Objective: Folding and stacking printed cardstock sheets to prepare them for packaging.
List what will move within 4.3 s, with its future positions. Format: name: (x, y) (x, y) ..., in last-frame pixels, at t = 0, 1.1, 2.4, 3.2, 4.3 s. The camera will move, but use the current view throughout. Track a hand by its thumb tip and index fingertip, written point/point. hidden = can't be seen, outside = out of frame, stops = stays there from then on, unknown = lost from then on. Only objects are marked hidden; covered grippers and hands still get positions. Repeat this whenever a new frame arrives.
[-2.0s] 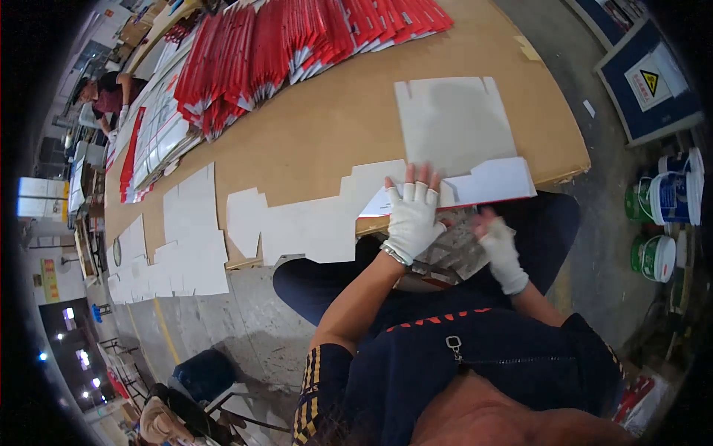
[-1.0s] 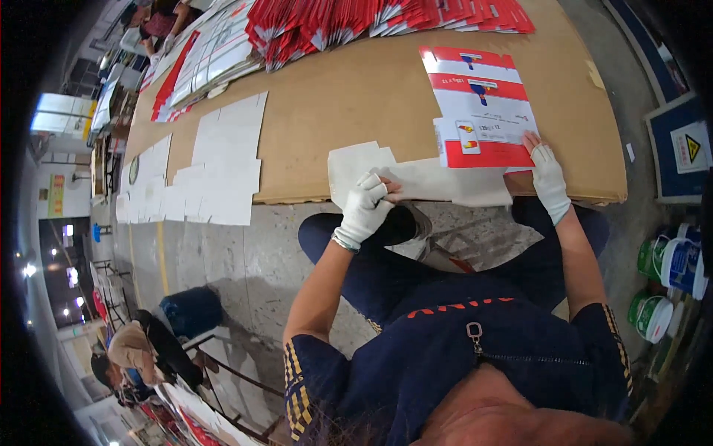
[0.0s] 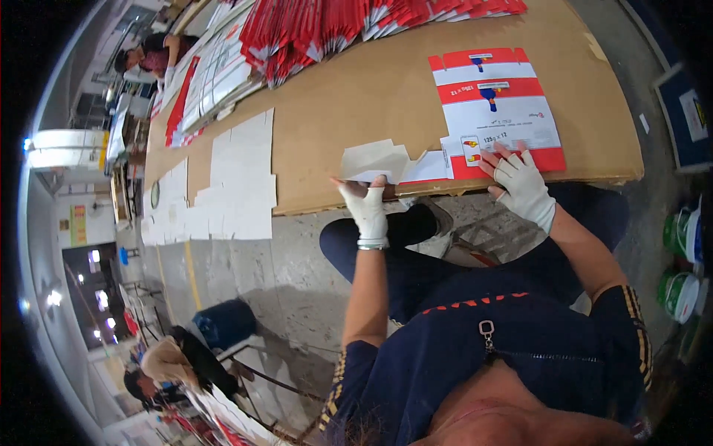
red and white printed carton sheet: (481, 132) (490, 123) (568, 113) outside hidden
red and white printed carton sheet: (236, 184) (236, 184) (236, 184) (236, 184) (379, 162)
left hand: (380, 174)/(340, 165) (440, 182)/(435, 149) (425, 170)/(417, 136) (412, 177)/(399, 153) (422, 232)/(424, 207)
right hand: (494, 190)/(484, 161) (492, 182)/(473, 165) (624, 179)/(622, 158) (532, 19)/(536, 14) (446, 203)/(427, 185)

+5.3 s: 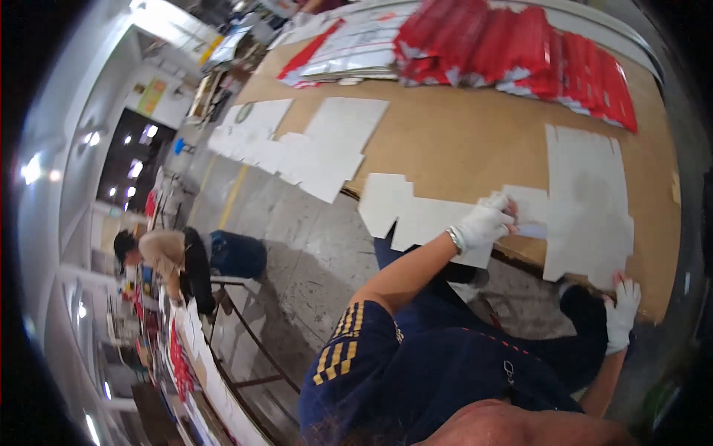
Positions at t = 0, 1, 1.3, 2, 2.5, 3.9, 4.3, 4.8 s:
red and white printed carton sheet: (551, 217) (551, 225) (553, 223) (567, 253) (545, 219) (555, 216) (566, 211) (565, 209)
left hand: (508, 231)/(508, 226) (508, 247)/(522, 228) (531, 262)/(535, 250) (555, 291)/(580, 262) (486, 269)/(508, 245) (461, 195)/(452, 182) (490, 244)/(508, 215) (495, 243)/(507, 215)
right hand: (607, 301)/(617, 272) (600, 308)/(603, 282) (605, 276)/(632, 256) (569, 285)/(571, 276) (593, 258)/(592, 234) (532, 273)/(530, 245) (540, 260)/(528, 238) (532, 266)/(524, 246)

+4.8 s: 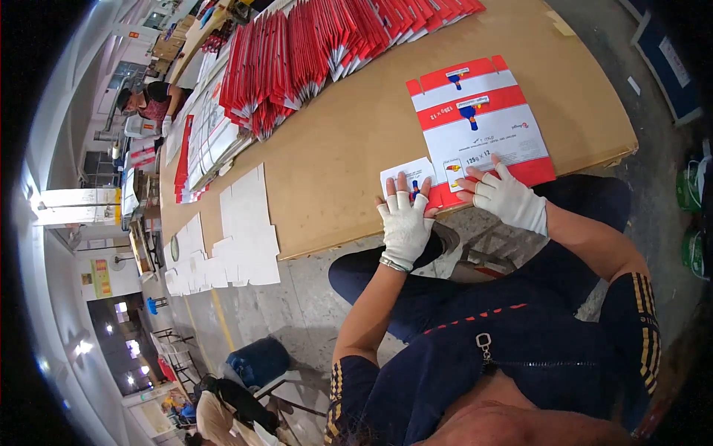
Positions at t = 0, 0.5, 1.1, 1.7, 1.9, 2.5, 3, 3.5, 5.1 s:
red and white printed carton sheet: (474, 134) (476, 131) (557, 78) outside stops
red and white printed carton sheet: (242, 234) (242, 234) (242, 234) (242, 234) (242, 234) (267, 230) (293, 232) (380, 198) (544, 156)
stack of flat grey carton blanks: (238, 242) (238, 242) (238, 242) (238, 242) (238, 242) (266, 239) (281, 242) (293, 228) (293, 228)
left hand: (435, 211)/(426, 180) (428, 167)/(396, 137) (390, 202)/(373, 173) (282, 260)/(262, 260) (261, 288)/(253, 304) (282, 261)/(284, 262) (310, 273)/(306, 275) (369, 249)/(326, 238) (518, 212)/(520, 168)
right hand: (483, 205)/(462, 194) (485, 216)/(465, 195) (623, 120)/(616, 103) (273, 70)/(302, 60) (577, 46)/(580, 38) (450, 175)/(425, 167) (347, 232)/(339, 233) (496, 193)/(471, 193) (540, 191)/(538, 181)

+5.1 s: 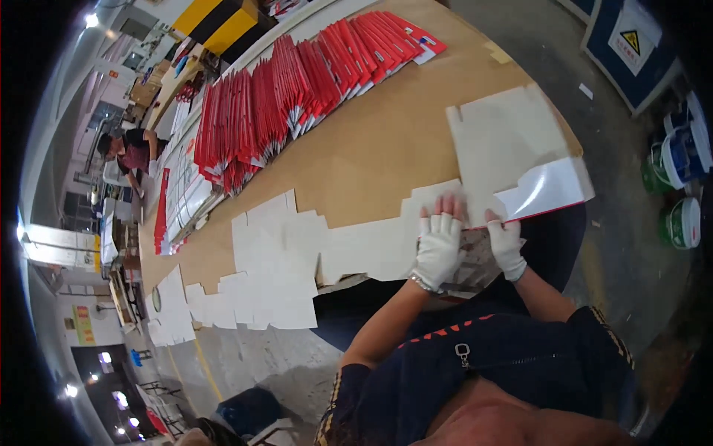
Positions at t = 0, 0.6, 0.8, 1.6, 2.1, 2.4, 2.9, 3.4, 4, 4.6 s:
red and white printed carton sheet: (479, 184) (416, 187) (417, 185) (424, 185) (428, 172) (431, 171) (430, 166) (429, 166) (487, 133) (457, 31)
left hand: (467, 238)/(461, 198) (385, 273)/(385, 253) (378, 259)/(377, 249) (347, 274)/(333, 244) (355, 231)/(343, 221) (405, 244)/(393, 211) (409, 239)/(397, 209) (405, 223)/(379, 195) (473, 234)/(460, 195) (407, 75)/(408, 53)
right hand: (485, 215)/(483, 206) (487, 177)/(469, 160) (492, 173)/(470, 157) (454, 236)/(432, 215) (454, 228)/(431, 214) (451, 220)/(427, 212) (449, 229)/(428, 221) (455, 236)/(430, 223) (544, 202)/(541, 188) (495, 39)/(487, 28)

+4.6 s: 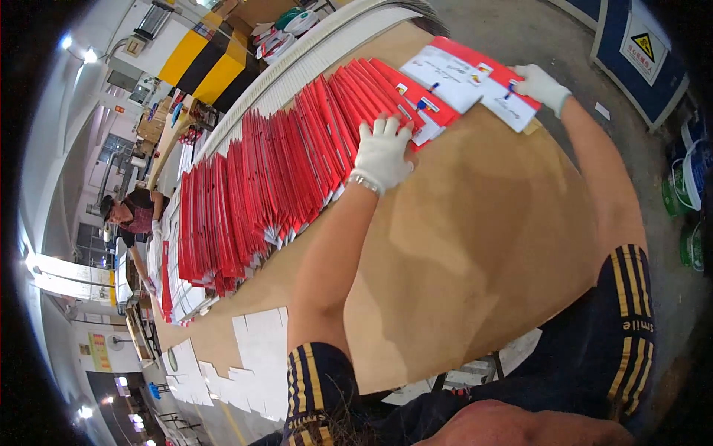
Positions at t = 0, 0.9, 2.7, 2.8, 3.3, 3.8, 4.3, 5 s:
red and white printed carton sheet: (418, 103) (367, 100) hidden hidden hidden hidden hidden hidden
red and white printed carton sheet: (468, 80) (378, 105) hidden hidden hidden hidden hidden hidden
red and white printed carton sheet: (262, 362) (262, 362) (445, 331) (446, 328) (440, 317) (514, 322) (422, 312) (436, 314)
left hand: (409, 160)/(408, 128) (383, 162)/(382, 136) (401, 365)/(395, 353) (401, 363)/(394, 350) (448, 342)/(441, 319) (481, 370)/(470, 332) (374, 388)/(376, 376) (394, 394)/(369, 360)
right hand: (516, 89)/(505, 73) (379, 119)/(382, 121) (544, 334)/(539, 321) (545, 334)/(541, 320) (540, 311)/(575, 279) (519, 330)/(522, 313) (507, 299)/(486, 283) (465, 361)/(444, 342)

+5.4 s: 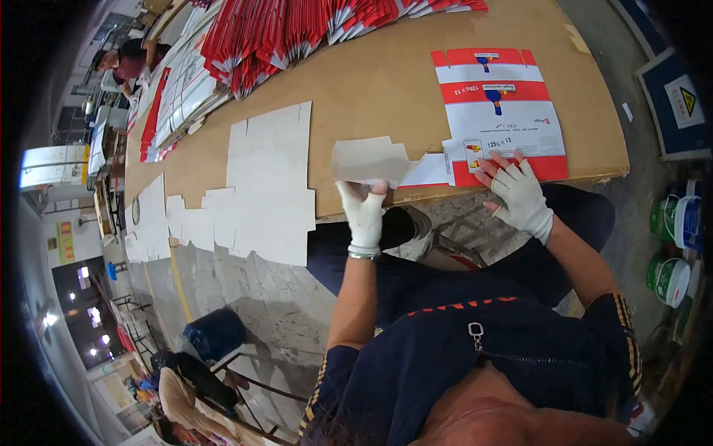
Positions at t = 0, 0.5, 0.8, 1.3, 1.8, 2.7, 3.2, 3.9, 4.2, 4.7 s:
red and white printed carton sheet: (488, 132) (496, 124) (492, 122) (493, 123) (499, 128) outside stops
red and white printed carton sheet: (265, 190) (265, 190) (265, 190) (265, 190) (265, 190) (267, 190) (321, 195) (484, 161) (490, 162) (492, 149)
left hand: (384, 180)/(353, 158) (434, 188)/(435, 148) (442, 185)/(440, 145) (446, 187)/(438, 149) (448, 138)/(429, 115) (309, 266)/(283, 248) (396, 258)/(387, 256) (417, 194)/(415, 182) (445, 197)/(458, 176) (485, 188)/(485, 149)
right hand: (490, 204)/(479, 172) (496, 183)/(476, 165) (490, 190)/(471, 172) (491, 204)/(472, 179) (492, 230)/(495, 209) outside (413, 225)/(394, 219) (579, 193)/(570, 182) (569, 206)/(570, 179) (557, 192)/(586, 183)

